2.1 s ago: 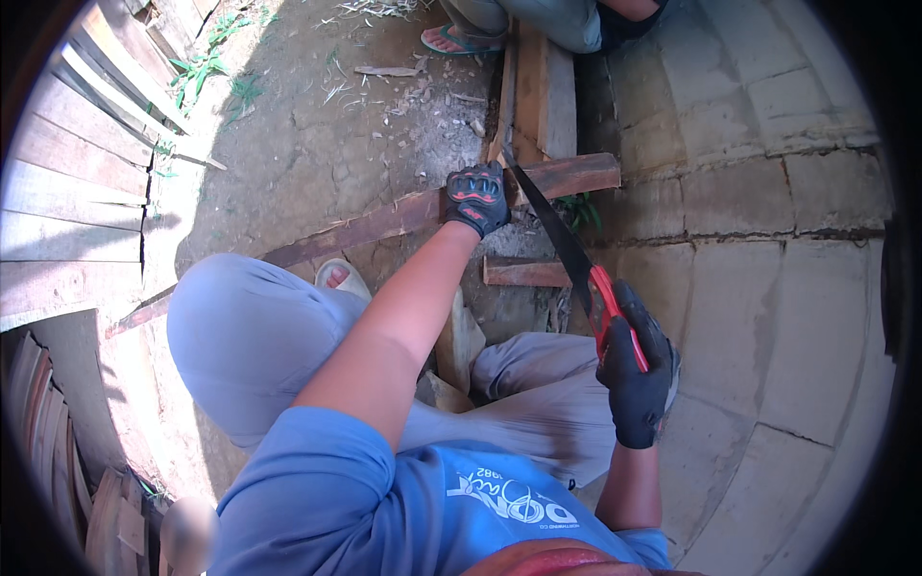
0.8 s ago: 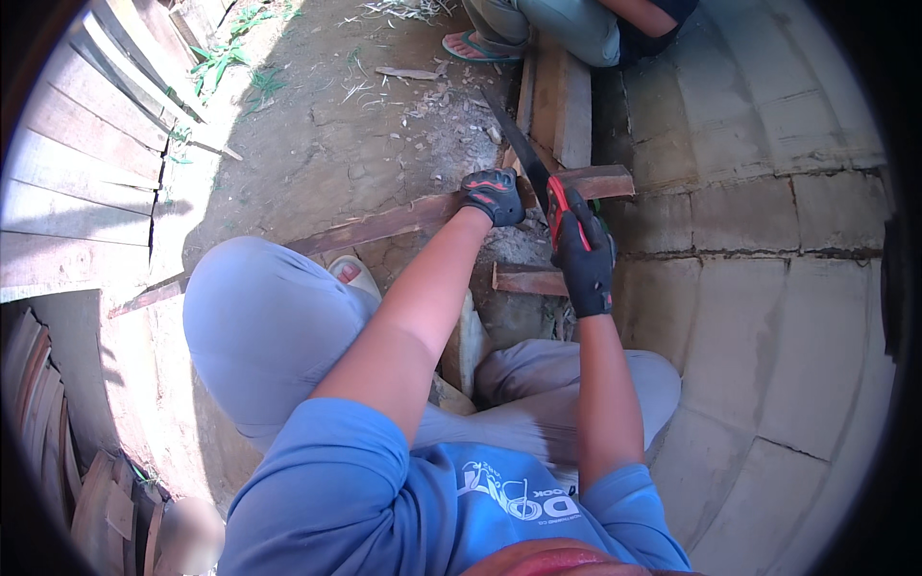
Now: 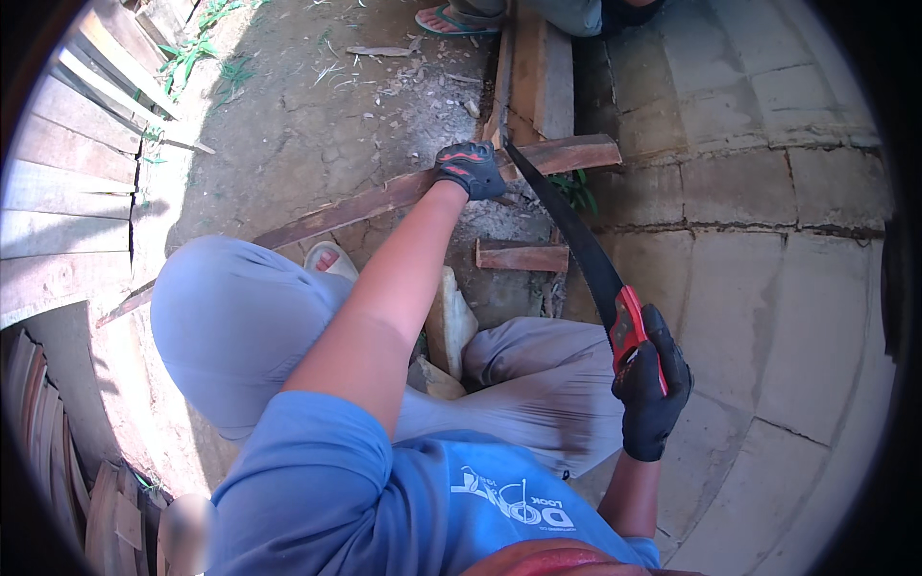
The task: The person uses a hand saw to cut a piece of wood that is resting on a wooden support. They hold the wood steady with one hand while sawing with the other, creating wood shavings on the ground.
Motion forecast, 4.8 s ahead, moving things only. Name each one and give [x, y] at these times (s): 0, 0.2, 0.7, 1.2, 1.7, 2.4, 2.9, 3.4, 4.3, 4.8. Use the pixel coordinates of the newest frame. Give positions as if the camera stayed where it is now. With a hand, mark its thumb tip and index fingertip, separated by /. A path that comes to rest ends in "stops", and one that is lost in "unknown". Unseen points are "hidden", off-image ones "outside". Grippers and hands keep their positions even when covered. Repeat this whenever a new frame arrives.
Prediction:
hand saw with red handle: [592, 262] [594, 262] [518, 152] [501, 121] [510, 133] [592, 272] [578, 243] [492, 103] [580, 266] [595, 287]
left hand: [494, 179]/[482, 157] [492, 179]/[481, 156] [496, 185]/[483, 163] [493, 169]/[488, 161] stops
right hand: [646, 350]/[646, 319] [646, 346]/[647, 313] [542, 186]/[545, 164] [523, 136]/[524, 118] [541, 167]/[542, 149] [642, 367]/[648, 331] [619, 307]/[616, 280] [507, 116]/[509, 100] [623, 354]/[626, 323] [638, 389]/[646, 356]

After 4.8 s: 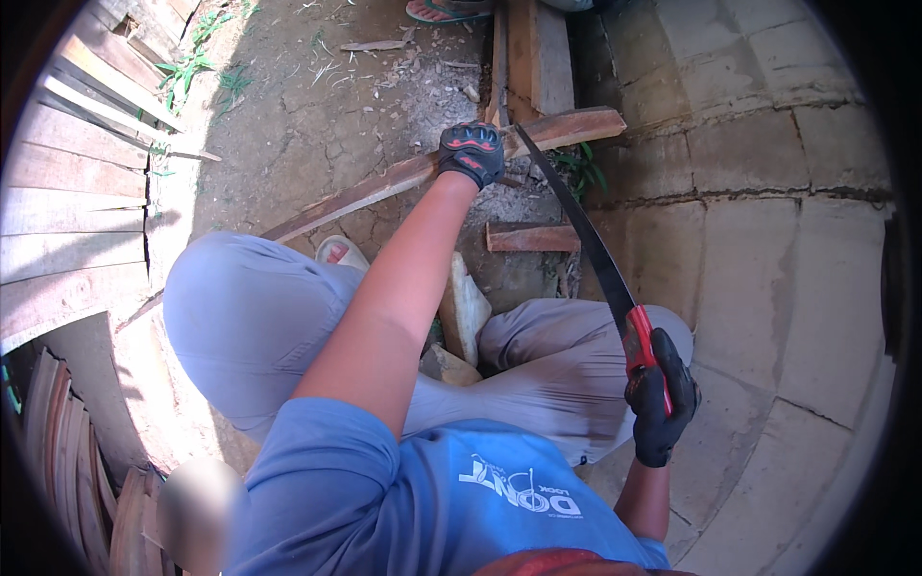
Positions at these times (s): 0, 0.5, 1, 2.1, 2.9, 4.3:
hand saw with red handle: [602, 264] [601, 255] [540, 157] [493, 96] [544, 174] [562, 175]
long curved wooden plank: [370, 190] [369, 189] [373, 191] [366, 195] [370, 192] [329, 175]
left hand: [491, 147]/[486, 142] [491, 147]/[486, 144] [491, 149]/[488, 146] [495, 150]/[491, 147] [492, 151]/[487, 146] [491, 130]/[483, 113]
right hand: [652, 369]/[659, 334] [658, 357]/[661, 320] [579, 190]/[577, 165] [522, 95]/[521, 84] [589, 227]/[588, 198] [636, 236]/[627, 201]

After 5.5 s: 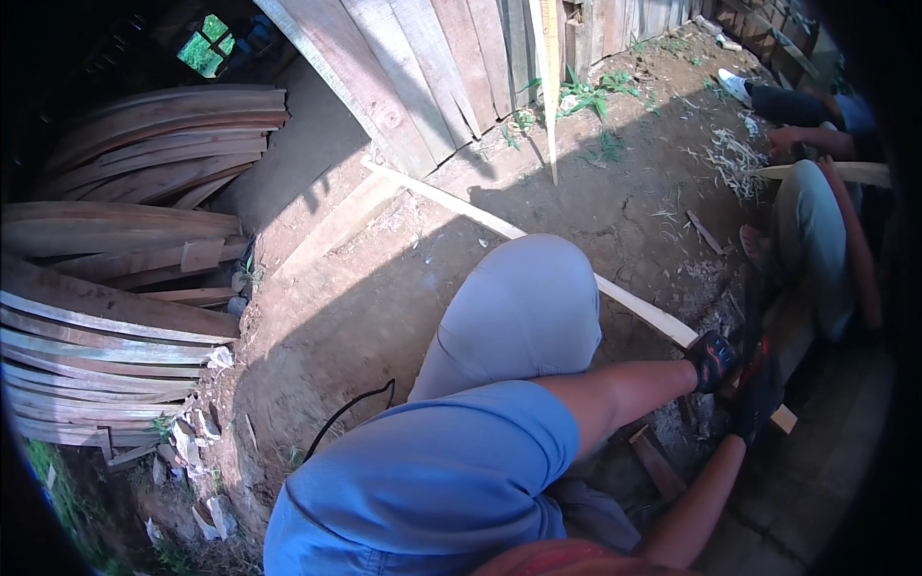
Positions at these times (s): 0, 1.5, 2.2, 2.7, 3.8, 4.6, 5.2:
hand saw with red handle: [753, 340] [748, 369] [724, 462] [732, 426] [748, 351] [738, 419] [740, 404]
long curved wooden plank: [594, 281] [628, 308] [611, 283] [628, 301] [607, 284] [599, 273] [598, 280]
right hand: [758, 364]/[771, 354] [757, 399]/[763, 386] [704, 517]/[718, 501] [720, 471]/[736, 454] [736, 399]/[763, 380] [726, 478]/[744, 463] [737, 451]/[757, 431]

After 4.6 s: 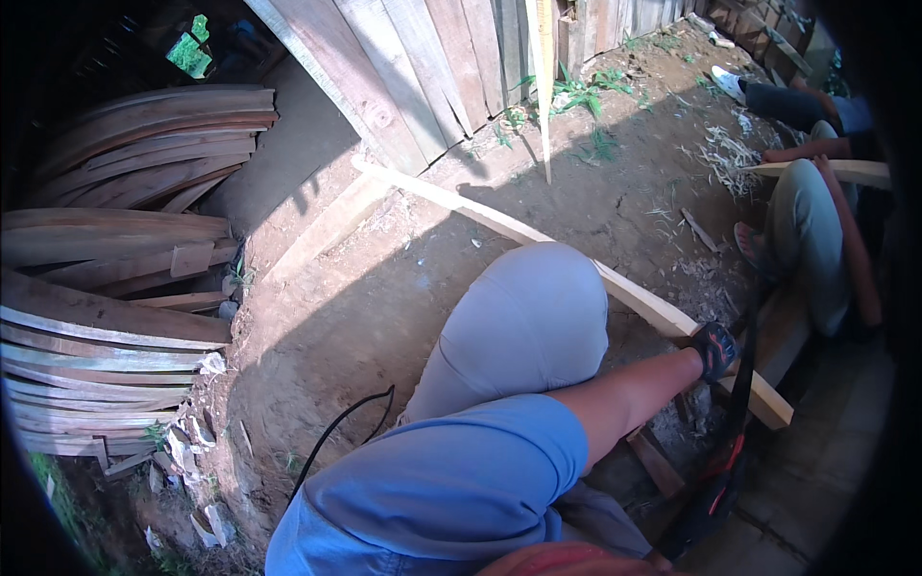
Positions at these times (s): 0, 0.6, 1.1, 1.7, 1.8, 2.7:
hand saw with red handle: [736, 415] [738, 401] [750, 346] [724, 449] [733, 416] [717, 443]
long curved wooden plank: [594, 271] [592, 277] [594, 273] [607, 288] [613, 291] [620, 290]
right hand: [725, 474]/[743, 459] [736, 448]/[756, 427] [743, 388]/[760, 371] [708, 506]/[726, 488] [725, 474]/[740, 455] [704, 498]/[720, 481]

